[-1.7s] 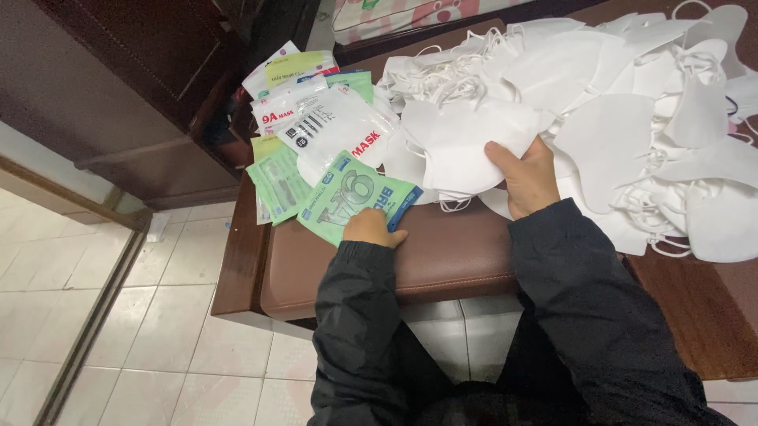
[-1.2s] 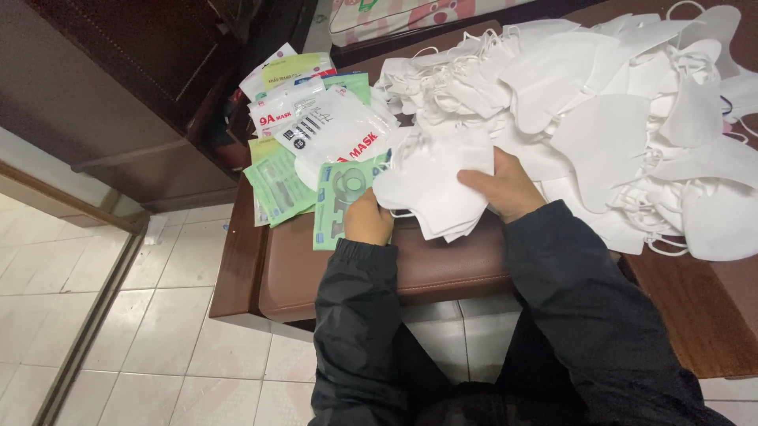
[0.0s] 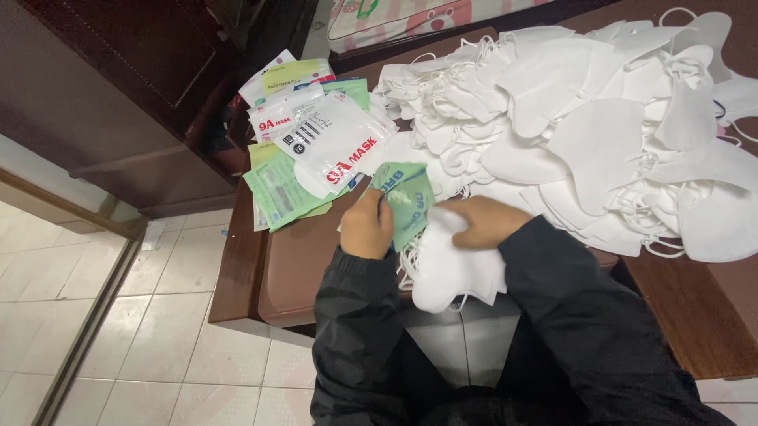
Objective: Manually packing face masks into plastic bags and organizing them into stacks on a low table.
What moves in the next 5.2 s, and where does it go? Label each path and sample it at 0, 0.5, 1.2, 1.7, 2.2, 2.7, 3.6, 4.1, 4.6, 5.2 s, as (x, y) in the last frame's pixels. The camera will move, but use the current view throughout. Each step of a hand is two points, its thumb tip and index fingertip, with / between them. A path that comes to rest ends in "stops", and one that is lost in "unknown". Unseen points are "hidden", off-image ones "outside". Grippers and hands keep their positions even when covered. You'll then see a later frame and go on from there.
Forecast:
green Bao An 9A mask bag: (400, 201) (380, 194) (384, 181) (399, 185) (401, 214) (442, 256) (437, 218) (440, 220) (452, 200) (464, 187)
bundle of white masks: (456, 263) (444, 189) (440, 198) (450, 193) hidden hidden hidden hidden hidden hidden
left hand: (381, 201)/(382, 195) (388, 194)/(387, 203) (412, 198)/(411, 188) (433, 208)/(432, 196) (459, 226)/(456, 216) (424, 216)/(389, 180) (387, 188)/(370, 185) (407, 196)/(375, 173) (394, 194)/(373, 178) (421, 218)/(387, 180)
right hand: (458, 238)/(432, 209) (466, 182)/(484, 136) (441, 189)/(448, 171) (440, 190)/(443, 180) (425, 222)/(423, 219) (435, 244)/(443, 243) (437, 184)/(444, 183) (442, 176)/(449, 181) (466, 155)/(469, 157) (489, 137)/(491, 139)

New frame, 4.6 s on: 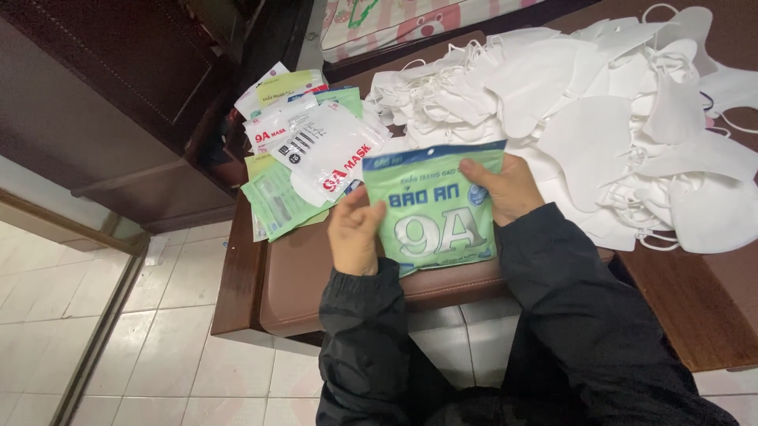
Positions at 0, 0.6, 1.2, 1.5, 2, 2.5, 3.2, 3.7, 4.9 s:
green Bao An 9A mask bag: (436, 207) (447, 194) (371, 192) (424, 211) (399, 209) (268, 293) (263, 268) stops
stack of white masks: hidden hidden hidden hidden hidden (349, 184) (349, 184) (380, 183) (361, 192)
left hand: (385, 202)/(364, 187) (413, 224)/(379, 189) (361, 200)/(347, 195) (415, 211)/(399, 196) (358, 210)/(339, 198) (345, 225)/(338, 219) (355, 210)/(348, 205) (334, 202)/(326, 194) (376, 201)/(334, 188)
right hand: (453, 160)/(457, 162) (475, 141)/(478, 143) (434, 223)/(431, 200) (428, 200)/(427, 168) (415, 190)/(421, 171) (356, 210)/(353, 196) (349, 216)/(347, 209) (436, 168)/(429, 155) (418, 179)/(419, 164)

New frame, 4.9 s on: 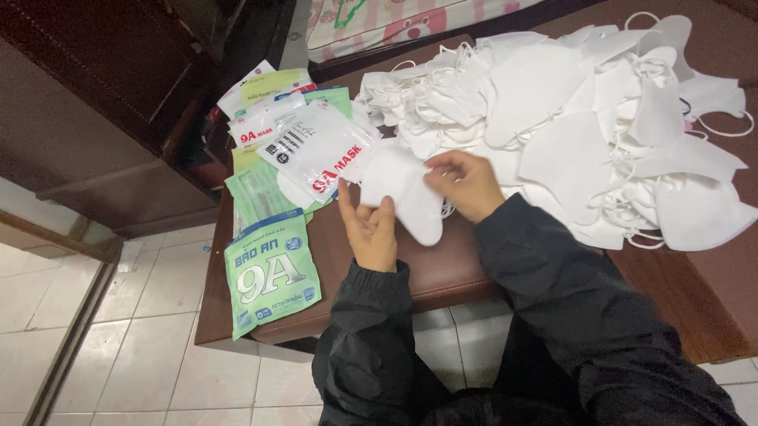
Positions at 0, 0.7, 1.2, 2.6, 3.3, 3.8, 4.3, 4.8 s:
stack of white masks: (400, 189) (420, 204) (409, 200) (408, 211) (405, 201) (404, 201) (404, 204) (401, 199)
white face mask: (566, 160) (558, 164) (457, 177) hidden hidden hidden hidden hidden
white face mask: hidden hidden hidden hidden (535, 95) (476, 131) (442, 185) (430, 203)
left hand: (388, 200)/(342, 186) (394, 207)/(393, 198) (397, 188)/(402, 188) (379, 181)/(388, 184) (382, 209)/(384, 196) (384, 205)/(386, 193) (405, 198)/(396, 191) (397, 205)/(387, 191)
right hand: (427, 178)/(428, 163) (586, 144)/(609, 120) (483, 142)/(490, 134) (432, 200)/(426, 194) (512, 136)/(511, 124) (495, 131)/(492, 131) (427, 223)/(422, 215) (455, 184)/(457, 174)

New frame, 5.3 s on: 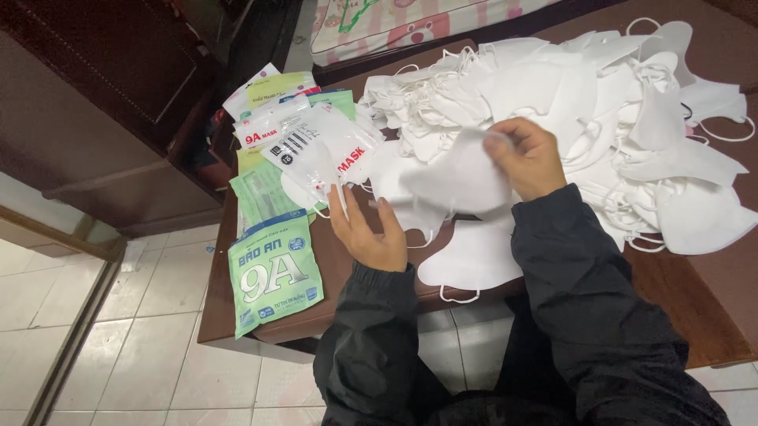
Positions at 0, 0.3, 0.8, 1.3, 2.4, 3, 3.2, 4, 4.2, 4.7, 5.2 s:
stack of white masks: (400, 195) (398, 196) (345, 200) (374, 205) (332, 203) (381, 224) (380, 224) (333, 213) (335, 215) (345, 214) (363, 205)
white face mask: (456, 180) (438, 228) hidden hidden hidden hidden hidden hidden hidden hidden hidden
white face mask: (471, 258) (471, 258) (471, 258) (456, 251) hidden hidden hidden hidden hidden hidden hidden
white face mask: hidden hidden (419, 194) (419, 194) (408, 202) (411, 215) (387, 213) hidden hidden hidden hidden
white face mask: hidden hidden hidden hidden hidden hidden hidden (410, 205) (410, 205) (416, 203) (427, 158)
left hand: (378, 197)/(345, 186) (403, 211)/(393, 196) (330, 208)/(271, 200) (358, 212)/(359, 199) (315, 212)/(286, 208) (371, 206)/(375, 205) (369, 210)/(366, 208) (315, 213)/(306, 209) (322, 212)/(303, 205) (327, 217)/(316, 198) (359, 204)/(349, 196)
right hand: (488, 135)/(491, 130) (438, 191)/(437, 179) (471, 233)/(467, 204) (456, 227)/(451, 220) (439, 233)/(423, 215) (431, 193)/(425, 192) (420, 193)/(420, 187) (404, 225)/(413, 211) (430, 205)/(444, 183) (443, 203)/(447, 192) (434, 178)/(437, 175)

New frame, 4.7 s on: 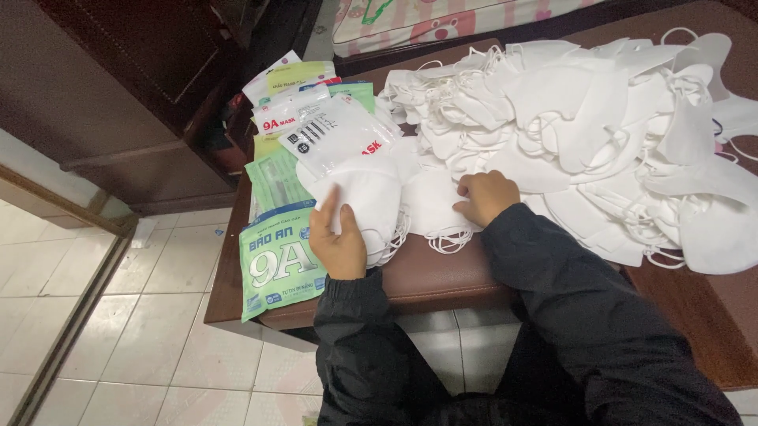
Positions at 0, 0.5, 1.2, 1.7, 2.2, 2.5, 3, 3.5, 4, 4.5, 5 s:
stack of white masks: (361, 207) (379, 200) (357, 200) (367, 201) (370, 199) (395, 203) (364, 196) (354, 197) (369, 199) (400, 190) (354, 194)
white face mask: (432, 201) (449, 157) hidden hidden hidden hidden hidden hidden hidden hidden hidden
white face mask: hidden hidden (437, 201) (437, 199) (444, 150) (410, 183) hidden hidden hidden hidden hidden
white face mask: hidden hidden hidden hidden hidden hidden (433, 198) (431, 195) (438, 157) (406, 181) hidden
white face mask: hidden hidden hidden hidden hidden hidden hidden hidden (461, 201) (461, 201) (440, 198)
left hand: (343, 208)/(333, 189) (375, 198)/(366, 190) (335, 202)/(334, 200) (348, 194)/(348, 196) (352, 195)/(349, 198) (375, 194)/(383, 198) (342, 194)/(343, 194) (332, 199)/(336, 199) (348, 195)/(347, 193) (381, 194)/(382, 199) (336, 196)/(339, 200)
right hand: (459, 204)/(463, 192) (453, 177)/(457, 174) (454, 209)/(464, 187) (463, 209)/(461, 197) (469, 162)/(475, 158) (411, 217)/(411, 207) (445, 182)/(446, 173) (456, 210)/(464, 195) (456, 183)/(457, 172) (398, 245)/(394, 222) (455, 220)/(468, 198)

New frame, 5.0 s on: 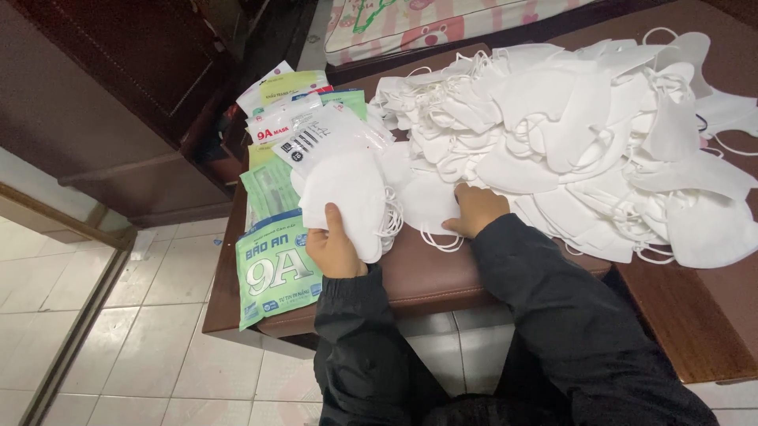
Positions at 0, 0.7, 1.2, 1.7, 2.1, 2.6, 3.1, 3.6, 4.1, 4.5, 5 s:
stack of white masks: (346, 201) (396, 199) (430, 207) (429, 207) (420, 205) (414, 214) (411, 205) (373, 198) (387, 202) (383, 203) (406, 206)
white face mask: (429, 204) (410, 180) hidden hidden hidden hidden hidden hidden hidden hidden hidden
white face mask: hidden (542, 102) (540, 99) (549, 98) (493, 143) (434, 170) (411, 187) hidden hidden hidden hidden
white face mask: hidden hidden hidden hidden hidden hidden hidden (468, 212) (457, 209) (467, 197) (412, 195)
left hand: (328, 204)/(332, 208) (366, 191)/(378, 193) (420, 194)/(413, 195) (415, 196)/(406, 199) (405, 194)/(392, 188) (395, 194)/(384, 184) (390, 198)/(358, 189) (363, 211)/(375, 202) (376, 208)/(380, 193) (373, 204)/(376, 193) (394, 202)/(391, 199)
right hand: (448, 224)/(461, 201) (417, 221)/(410, 210) (556, 120)/(573, 103) (602, 105)/(605, 98) (519, 133)/(527, 124) (476, 162)/(480, 153) (438, 194)/(442, 194) (478, 191)/(484, 169) (464, 225)/(452, 218) (469, 170)/(475, 164) (435, 186)/(443, 194)

